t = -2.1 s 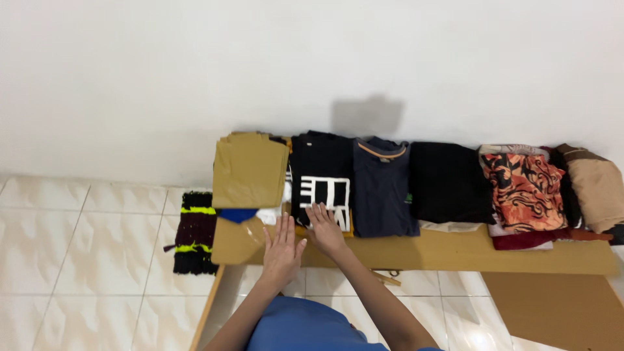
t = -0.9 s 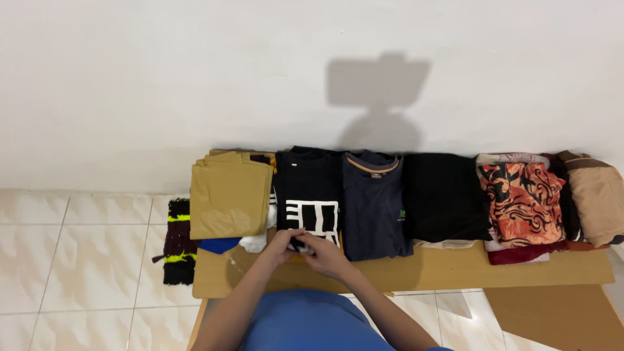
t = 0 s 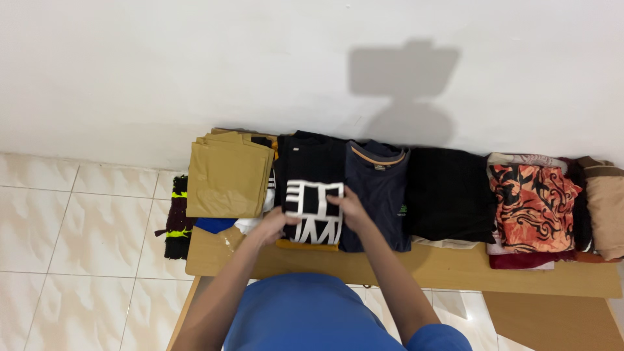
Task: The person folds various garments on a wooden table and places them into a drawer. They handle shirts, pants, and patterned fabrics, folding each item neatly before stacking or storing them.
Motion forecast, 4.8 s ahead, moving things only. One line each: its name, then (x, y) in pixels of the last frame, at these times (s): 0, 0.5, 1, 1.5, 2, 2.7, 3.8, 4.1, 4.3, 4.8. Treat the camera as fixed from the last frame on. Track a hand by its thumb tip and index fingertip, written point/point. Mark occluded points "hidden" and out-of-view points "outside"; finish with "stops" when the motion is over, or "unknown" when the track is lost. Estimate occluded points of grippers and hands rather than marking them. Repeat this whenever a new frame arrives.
stack of folded black T-shirts with white lettering: (314, 187) (311, 196) (310, 183) (312, 186) (311, 181) (310, 181) (307, 190) (309, 187) (304, 178) (299, 195)
left hand: (300, 219)/(300, 210) (295, 234)/(295, 225) (293, 221)/(290, 203) (292, 219)/(289, 208) (287, 218)/(275, 213) (290, 210)/(288, 214) (290, 169)/(285, 165) (275, 172)/(286, 174) (275, 186)/(289, 181) (285, 185)/(297, 178)
right hand: (327, 197)/(329, 187) (331, 174)/(331, 177) (326, 157)/(329, 148) (329, 162)/(337, 153) (300, 236)/(300, 216) (312, 227)/(300, 207) (315, 241)/(300, 226) (316, 232)/(302, 216) (318, 214)/(302, 196) (294, 246)/(278, 227)

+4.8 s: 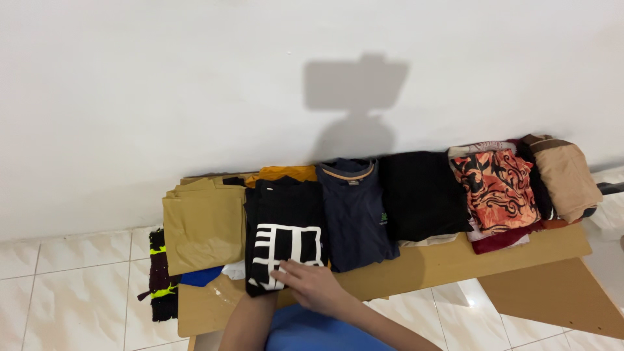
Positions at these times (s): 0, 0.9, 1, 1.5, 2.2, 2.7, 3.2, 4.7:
stack of folded black T-shirts with white lettering: (287, 231) (306, 250) (307, 248) (318, 251) (307, 302) outside outside outside
left hand: (269, 222)/(280, 211) (289, 230)/(291, 216) (299, 235)/(299, 221) (265, 233)/(261, 218) (327, 285)/(288, 246) outside outside outside

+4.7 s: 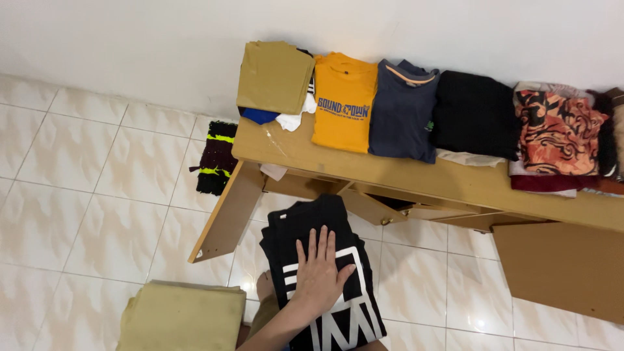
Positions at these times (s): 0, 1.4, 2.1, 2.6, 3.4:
stack of folded black T-shirts with white lettering: (320, 268) (319, 191) (312, 185) (319, 188) (324, 180)
left hand: (352, 265)/(329, 234) (304, 195)/(290, 195) (302, 194)/(296, 188) (312, 189)/(306, 182) (316, 185)/(317, 173)
right hand: (344, 240)/(330, 239) (328, 191)/(321, 192) (333, 178)/(329, 180) (330, 189)/(332, 181) (332, 181)/(336, 171)

